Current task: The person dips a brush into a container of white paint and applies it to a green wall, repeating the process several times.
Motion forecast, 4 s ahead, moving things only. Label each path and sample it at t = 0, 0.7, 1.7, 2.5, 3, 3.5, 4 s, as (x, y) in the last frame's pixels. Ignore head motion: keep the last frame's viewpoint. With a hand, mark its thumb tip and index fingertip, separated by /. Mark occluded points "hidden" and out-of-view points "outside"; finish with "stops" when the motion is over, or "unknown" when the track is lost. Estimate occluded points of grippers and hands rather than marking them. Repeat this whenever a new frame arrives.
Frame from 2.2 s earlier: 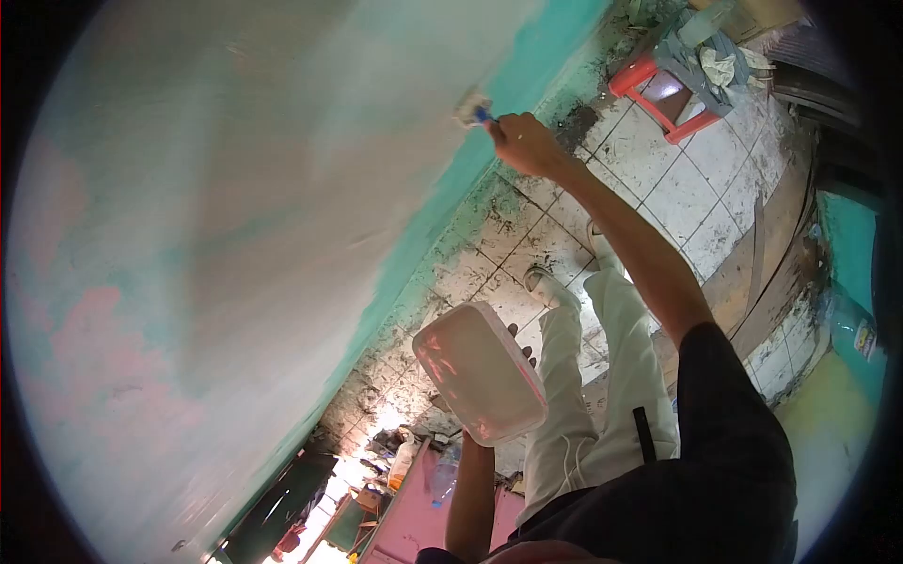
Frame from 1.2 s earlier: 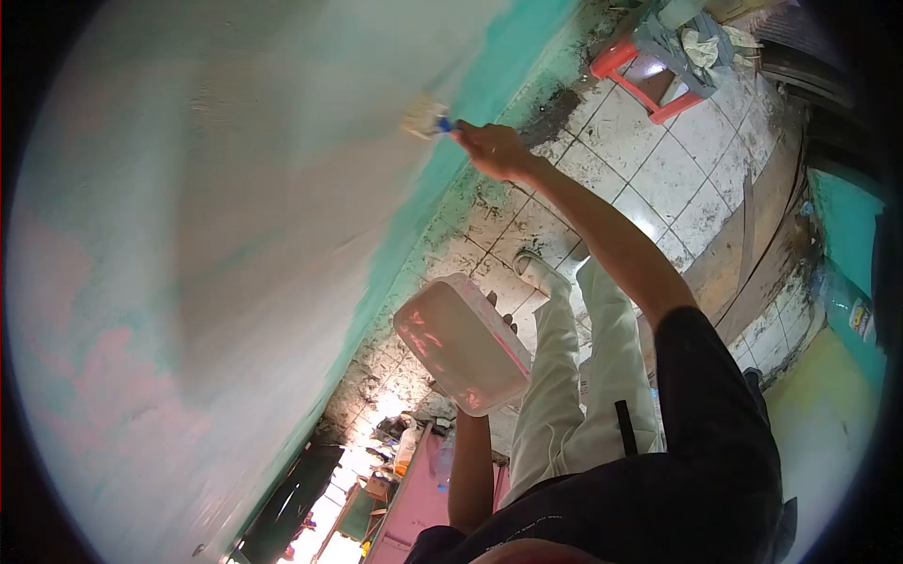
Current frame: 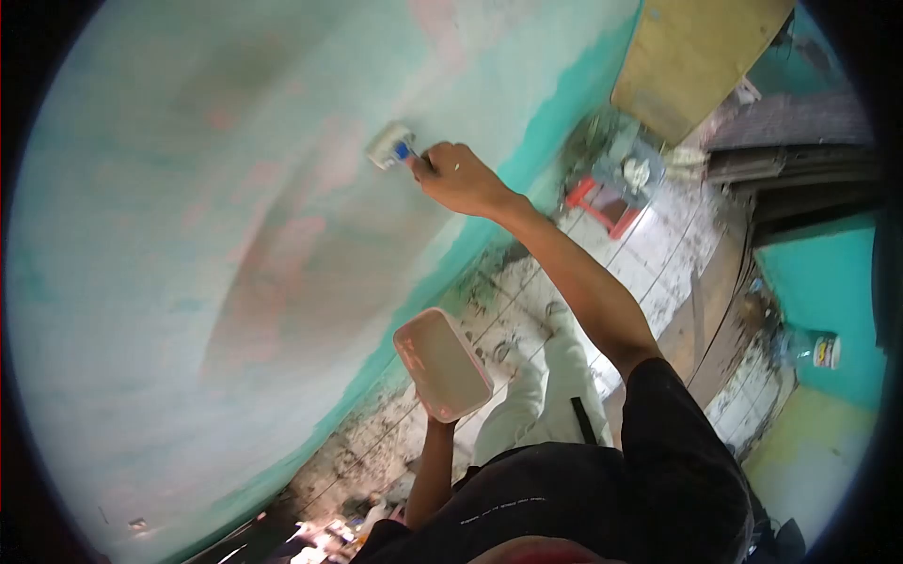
blue-handled paintbrush: (402, 151) outside outside (563, 383) (686, 359) (719, 354) (645, 364)
pink plastic paint container: (443, 365) (403, 358) (410, 354) (513, 354) (628, 333) (659, 329) (566, 338)
left hand: (427, 365)/(442, 343) (373, 365)/(387, 346) (375, 356)/(394, 337) (452, 349)/(485, 318) (571, 326)/(616, 292) (610, 324)/(647, 293) (524, 349)/(555, 320)
right hand: (410, 166)/(431, 178) (320, 31)/(355, 44) (359, 18)/(353, 11) (606, 396)/(590, 377) (714, 363)/(700, 354) (740, 358)/(733, 344) (674, 369)/(662, 356)

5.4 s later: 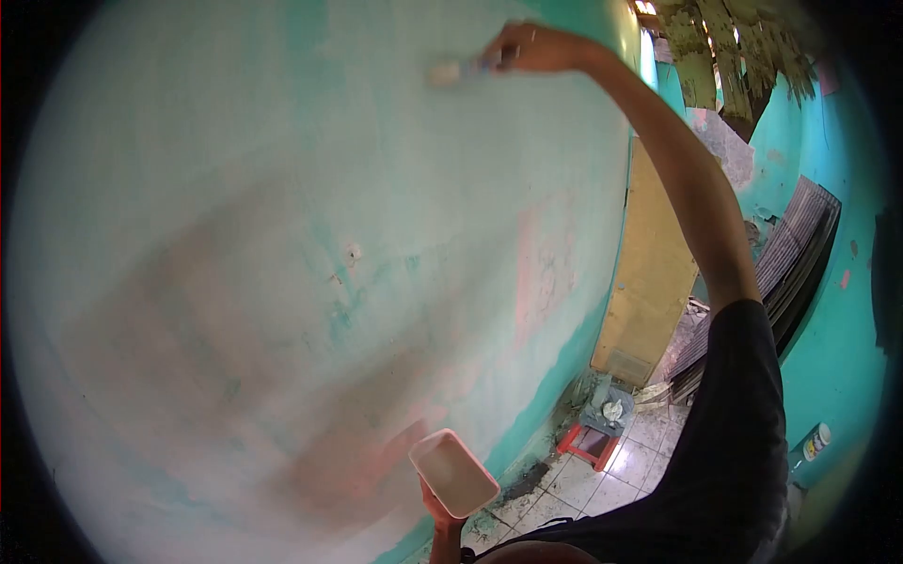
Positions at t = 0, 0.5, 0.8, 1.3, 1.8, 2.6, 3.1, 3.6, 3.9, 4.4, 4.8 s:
blue-handled paintbrush: (473, 65) (467, 116) (463, 22) (473, 205) hidden hidden (504, 258) (498, 190) (493, 142) (501, 296) (501, 379)
pink plastic paint container: (454, 474) (461, 469) (466, 465) (455, 470) (456, 472) (456, 479) (464, 498) (455, 481) (449, 469) (464, 460) (458, 467)
left hand: (422, 475)/(439, 461) (429, 466)/(448, 453) (432, 462)/(454, 449) (419, 465)/(444, 452) (419, 463)/(446, 452) (419, 476)/(444, 461) (429, 500)/(452, 483) unknown
right hand: (496, 65)/(489, 57) (496, 122)/(480, 114) (482, 23)/(473, 14) (499, 212)/(478, 200) outside (470, 23)/(476, 18) (530, 273)/(515, 265) unknown

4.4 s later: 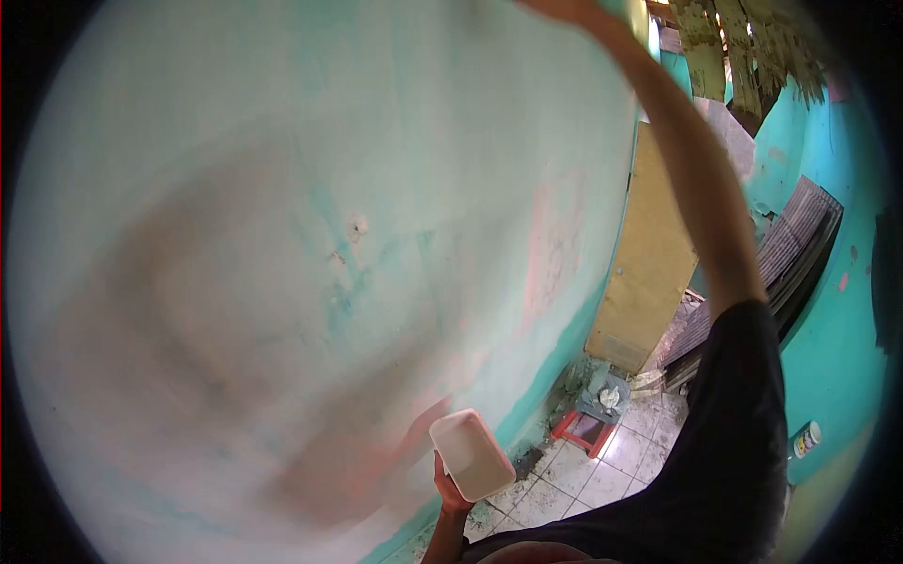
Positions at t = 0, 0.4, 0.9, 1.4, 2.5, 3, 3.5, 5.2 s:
blue-handled paintbrush: (520, 281) (512, 370) (474, 319) (510, 518) (624, 465) (625, 453) (568, 438) (490, 273)
pink plastic paint container: (471, 455) (465, 462) (429, 491) (480, 507) (595, 458) (585, 454) (523, 490) (445, 501)
left hand: (434, 451)/(463, 437) (430, 460)/(457, 446) (410, 496)/(434, 465) (447, 504)/(474, 490) (567, 452)/(584, 441) (556, 457)/(571, 442) (495, 493)/(507, 474) (410, 494)/(438, 484)
right hand: (502, 17)/(502, 2) (524, 358)/(521, 354) (482, 332)/(484, 322) (536, 515)/(514, 510) (645, 466)/(631, 460) (635, 456)/(625, 447) (580, 442)/(570, 443) (511, 281)/(503, 271)

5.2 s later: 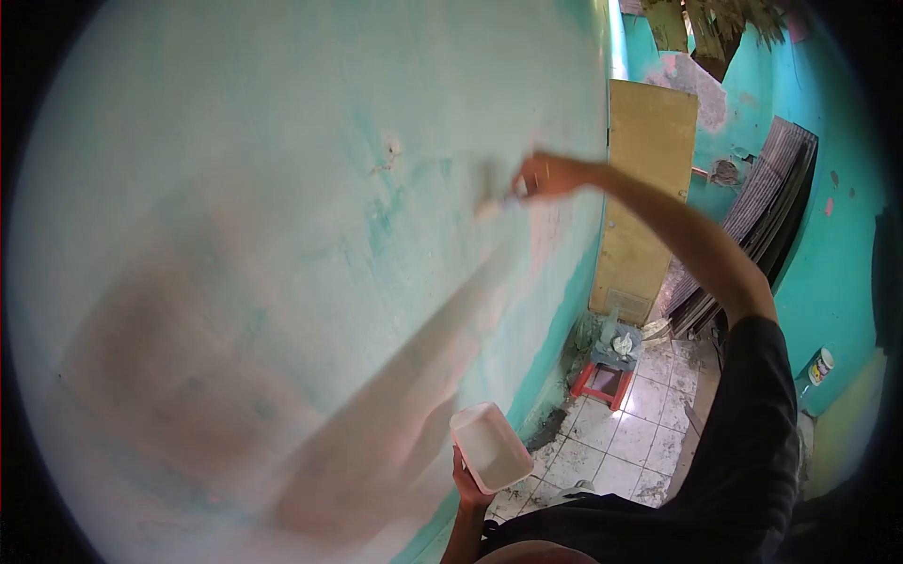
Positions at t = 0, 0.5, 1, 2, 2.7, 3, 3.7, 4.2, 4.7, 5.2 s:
blue-handled paintbrush: (505, 197) (482, 64) (508, 1) outside (489, 81) (491, 124) (501, 237) (624, 331) (655, 376) (663, 364)
pink plastic paint container: (491, 448) (505, 434) (506, 432) (511, 424) (531, 407) (528, 410) (520, 407) (591, 380) (633, 383) (640, 364)
left hand: (454, 447)/(481, 431) (469, 434)/(496, 421) (469, 434)/(494, 419) (477, 430)/(499, 410) (495, 411)/(516, 391) (494, 414)/(516, 396) (506, 415)/(517, 388) (570, 386)/(583, 365) (607, 376)/(621, 370) (616, 355)/(631, 349)
right hand: (525, 200)/(516, 195) (489, 80)/(493, 67) (530, 14)/(526, 6) (487, 7)/outside outside (509, 145)/(494, 125) (520, 256)/(509, 238) (640, 335)/(628, 324) (671, 376)/(658, 373) (679, 366)/(666, 361)

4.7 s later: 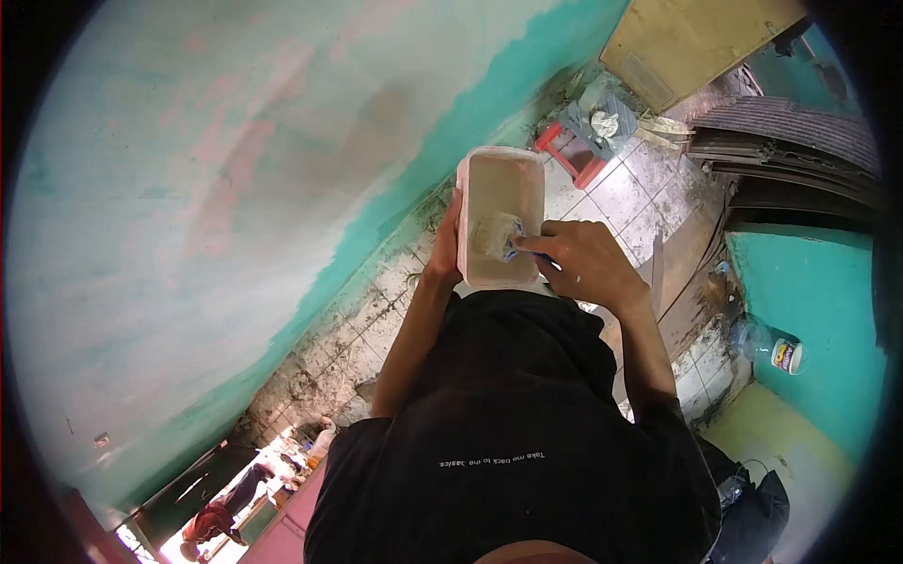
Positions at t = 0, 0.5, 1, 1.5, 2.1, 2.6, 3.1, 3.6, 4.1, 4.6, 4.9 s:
blue-handled paintbrush: (515, 243) (538, 232) (515, 208) (341, 119) hidden hidden hidden hidden hidden hidden (327, 81)
pink plastic paint container: (501, 219) (521, 198) (470, 174) (365, 214) (303, 221) (301, 188) (299, 191) (300, 186) (299, 208) (293, 251) (274, 274)
left hand: (455, 190)/(497, 185) (474, 166)/(521, 164) (425, 169)/(465, 148) (325, 203)/(358, 183) (268, 212)/(293, 190) (264, 187)/(292, 163) (262, 188)/(289, 162) (263, 184)/(292, 162) (264, 203)/(291, 182) (263, 245)/(284, 227) (247, 267)/(269, 249)
right hand: (545, 257)/(522, 241) (567, 254)/(546, 230) (531, 236)/(519, 196) (369, 151)/(354, 107) unknown

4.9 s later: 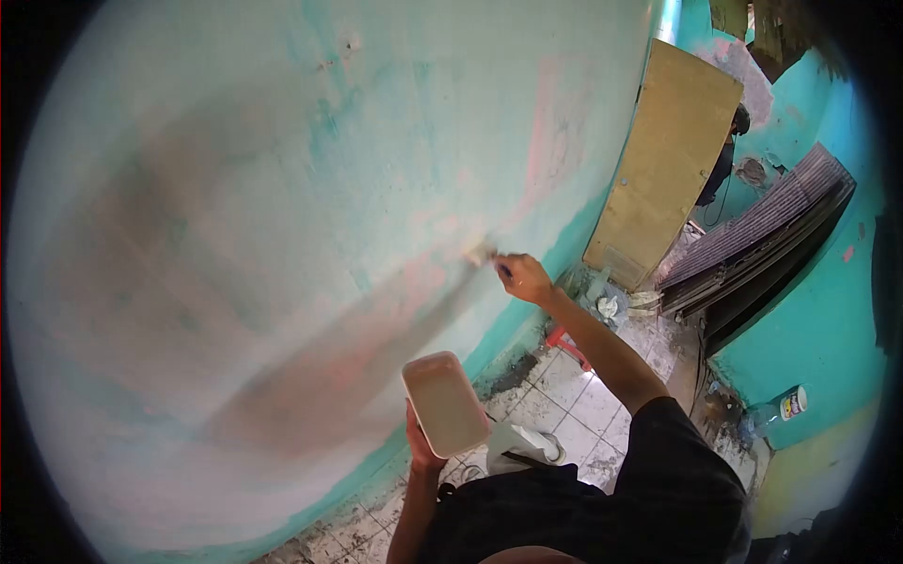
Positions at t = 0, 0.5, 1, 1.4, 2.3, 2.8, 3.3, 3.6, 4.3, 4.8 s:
blue-handled paintbrush: (490, 257) (492, 163) (500, 209) (489, 297) (491, 205) (489, 289) (470, 242) (480, 329) (492, 473) (520, 466)
pink plastic paint container: (446, 405) (436, 411) (445, 396) (460, 389) (492, 372) (479, 376) (469, 375) (447, 401) (482, 460) (510, 446)
left hand: (408, 398)/(445, 380) (400, 409)/(425, 392) (417, 398)/(441, 372) unknown
right hand: (503, 262)/(494, 250) (507, 181)/(504, 165) (514, 226)/(507, 209) (496, 300)/(492, 290) (496, 212)/(503, 233) (485, 288)/(489, 294) (478, 257)/(481, 268) (494, 336)/(503, 352) (507, 476)/(510, 470) (536, 472)/(541, 467)

